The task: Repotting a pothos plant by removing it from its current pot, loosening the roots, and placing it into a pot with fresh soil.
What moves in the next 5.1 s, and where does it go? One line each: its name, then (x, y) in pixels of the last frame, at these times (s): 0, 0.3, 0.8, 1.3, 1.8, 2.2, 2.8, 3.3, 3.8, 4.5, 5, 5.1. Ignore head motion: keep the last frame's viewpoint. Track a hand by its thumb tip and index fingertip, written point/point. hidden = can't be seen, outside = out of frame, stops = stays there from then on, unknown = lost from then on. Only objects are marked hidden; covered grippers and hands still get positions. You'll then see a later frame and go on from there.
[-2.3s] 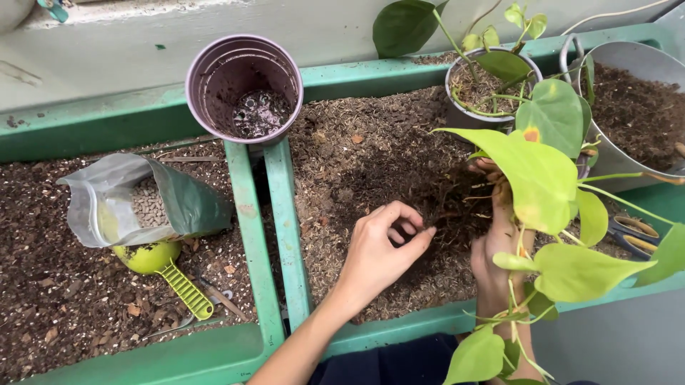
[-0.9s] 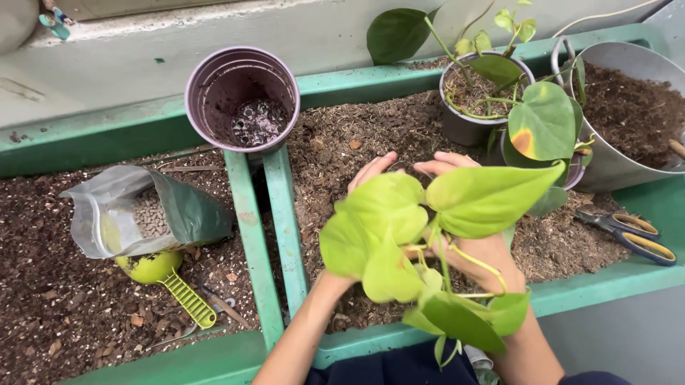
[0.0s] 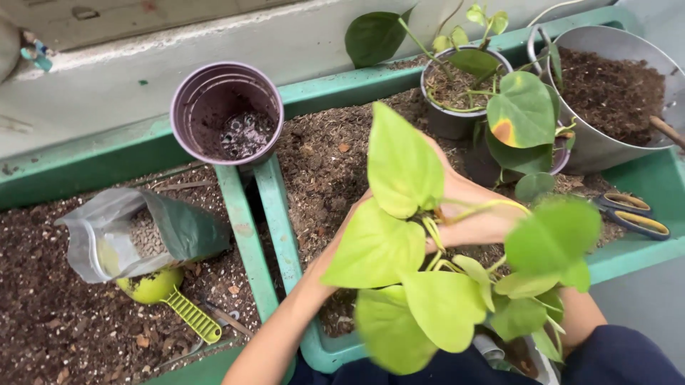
lime-green pothos plant: (433, 235) (407, 223) (362, 201) (366, 216) (367, 228) (364, 233) (326, 215) (337, 227) (343, 231) (342, 220) (336, 210) (336, 210)
left hand: (424, 244)/(425, 192) (400, 227)/(402, 192) (366, 189)/(361, 163) (354, 195)/(351, 173) (382, 213)/(374, 196) (377, 218)/(373, 206) (320, 206)/(314, 186) (340, 212)/(332, 190) (347, 216)/(348, 197) (339, 192)/(329, 179) (320, 183)/(313, 172) (317, 182)/(309, 172)
right hand: (405, 238)/(392, 163) (399, 237)/(393, 196) (451, 189)/(479, 158) (443, 260)/(446, 218) (431, 295)/(410, 257) (433, 309)/(427, 283) (571, 312)/(585, 244) (414, 248)/(403, 222) (408, 248)/(397, 217) (413, 252)/(411, 235) (412, 261)/(416, 245) (413, 269)/(414, 251)

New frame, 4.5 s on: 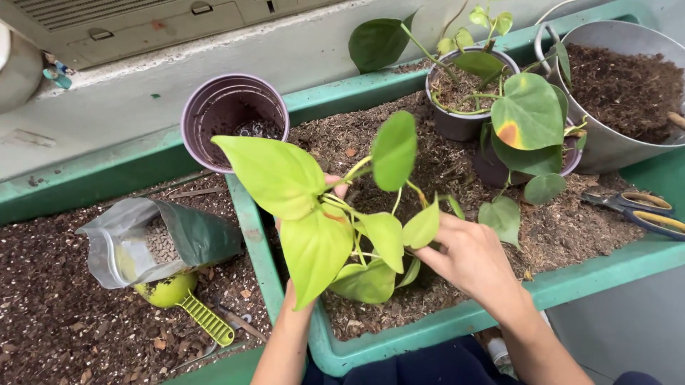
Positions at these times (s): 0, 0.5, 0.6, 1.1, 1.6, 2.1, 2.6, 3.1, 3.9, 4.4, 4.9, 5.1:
lime-green pothos plant: (345, 219) (338, 210) (338, 210) (318, 197) (332, 217) (323, 214) (328, 207) (323, 211) (315, 223) (320, 222) (335, 254) (329, 241)
left hand: (339, 191)/(330, 179) (320, 184)/(313, 174) (318, 183)/(310, 173) (325, 180)/(314, 177) (349, 202)/(338, 194) (336, 202)/(320, 186) (340, 197)/(323, 178) (332, 194)/(311, 180) (318, 200)/(296, 188) (324, 209)/(308, 192) (333, 238)/(326, 219) (334, 244)/(328, 227)
right hand: (416, 248)/(414, 231) (416, 256)/(419, 240) (417, 264)/(417, 246) (450, 231)/(443, 214) (425, 222)/(410, 206) (389, 254)/(388, 205) (430, 218)/(435, 197) (425, 228)/(423, 197) (452, 253)/(442, 215) (447, 252)/(442, 233) (459, 193)/(478, 163) (443, 218)/(427, 180)

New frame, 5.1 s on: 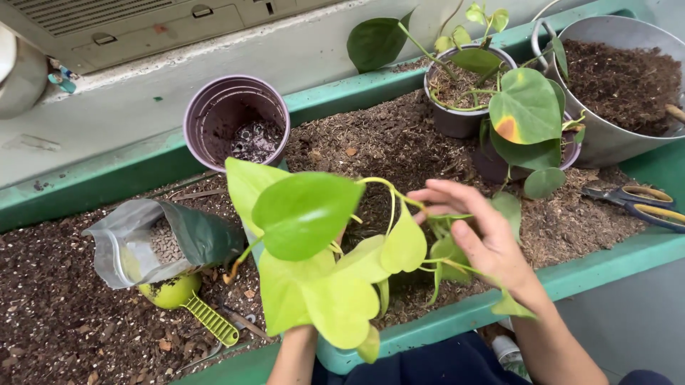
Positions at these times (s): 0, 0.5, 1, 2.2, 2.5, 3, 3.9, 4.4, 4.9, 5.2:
lime-green pothos plant: (337, 246) (339, 229) (254, 358) outside outside outside outside outside outside outside
purple plastic pot: (238, 125) (238, 125) (238, 125) (131, 269) (115, 280) (72, 336) (64, 351) stops
lime-green garden scoop: (185, 297) (185, 297) (185, 297) (185, 297) (185, 297) (185, 297) (127, 287) (78, 287) outside outside
left hand: (343, 249)/(336, 232) (328, 272)/(320, 260) (252, 348)/(231, 344) outside outside outside outside outside outside outside
right hand: (451, 220)/(434, 183) (479, 218)/(475, 212) (330, 160)/(313, 116) (174, 287)/(168, 271) (153, 296)/(147, 284) (117, 356)/(106, 346) (195, 301)/(202, 281) (169, 274)/(186, 275) (99, 279)/(96, 260) outside

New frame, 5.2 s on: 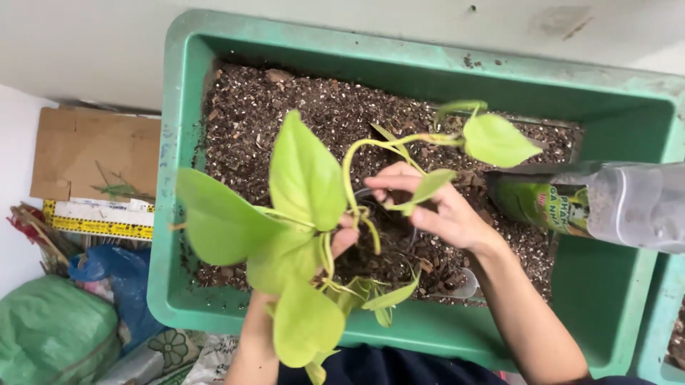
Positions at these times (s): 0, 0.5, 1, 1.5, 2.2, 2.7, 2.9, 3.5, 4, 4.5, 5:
lime-green pothos plant: (326, 230) (364, 236) (371, 237) (360, 250) (340, 273) (154, 273) (149, 274) (150, 256) (178, 251) (175, 255) (183, 252)
lime-green garden scoop: (394, 148) (394, 148) (394, 148) (394, 148) (394, 148) (407, 172) (401, 168) (458, 179) (477, 249) (481, 257) (488, 265)
left hand: (325, 228)/(332, 203) (378, 246)/(381, 223) (359, 238)/(369, 215) (363, 255)/(383, 226) (298, 271)/(341, 246) outside (162, 283)/(144, 269) (159, 238)/(139, 238) (192, 233)/(180, 235) (201, 237)/(188, 237) (210, 239)/(194, 239)
right hand: (398, 210)/(372, 184) (416, 228)/(412, 223) (389, 251)/(392, 239) (389, 260)/(382, 243) (511, 207)/(498, 204) (423, 171)/(434, 164) (401, 168)/(410, 170) (487, 164)/(480, 186) (491, 223)/(506, 233) (499, 232)/(516, 244) (508, 242)/(529, 251)

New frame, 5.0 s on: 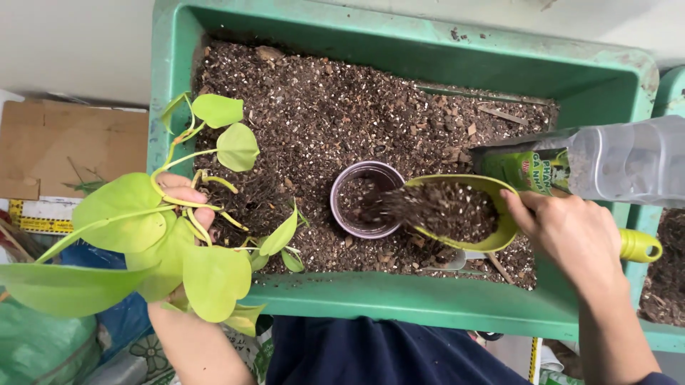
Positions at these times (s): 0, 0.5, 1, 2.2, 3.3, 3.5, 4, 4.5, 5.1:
lime-green pothos plant: (189, 219) (192, 221) (205, 219) (271, 208) (376, 197) (381, 202) (384, 207) (378, 200) (366, 195)
lime-green garden scoop: (487, 217) (488, 219) (487, 222) (508, 217) (478, 211) stops
left hand: (215, 207)/(201, 205) (220, 210)/(204, 203) (230, 211)/(215, 201) (295, 215)/(283, 201) (366, 181)/(379, 177) (384, 198)/(388, 191) (379, 189)/(391, 189) (376, 201)/(380, 190) (348, 200)/(344, 174)
right hand: (503, 199)/(521, 208) (500, 202)/(523, 214) (493, 203)/(516, 212) (510, 205)/(529, 205) (488, 206)/(492, 214) (486, 207)/(489, 212) (479, 202)/(492, 183) (399, 213)/(406, 196) (381, 206)/(383, 200)

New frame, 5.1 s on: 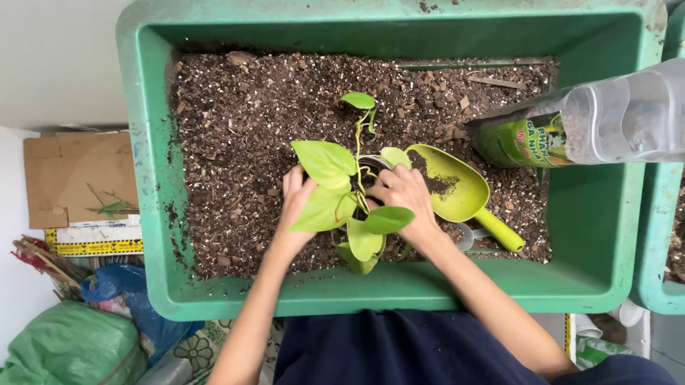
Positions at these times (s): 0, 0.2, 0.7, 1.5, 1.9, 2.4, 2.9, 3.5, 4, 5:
lime-green pothos plant: (353, 192) (353, 193) (367, 191) (369, 183) (354, 199) (353, 205) (354, 203) (357, 202) (356, 199) (352, 199)
left hand: (336, 200)/(328, 174) (301, 206)/(299, 167) (334, 154)/(308, 127) (344, 146)/(318, 120) (313, 171)/(285, 148) (308, 174)/(277, 155) (310, 180)/(280, 157) (317, 185)/(280, 157) (320, 184)/(281, 151) (328, 188)/(301, 158)
right hand: (370, 202)/(372, 195) (371, 204)/(374, 198) (406, 205)/(404, 186) (399, 128)/(383, 111) (380, 156)/(376, 147) (417, 192)/(417, 182) (398, 161)/(413, 158) (404, 170)/(391, 176) (403, 177)/(396, 167) (383, 176)/(396, 170)

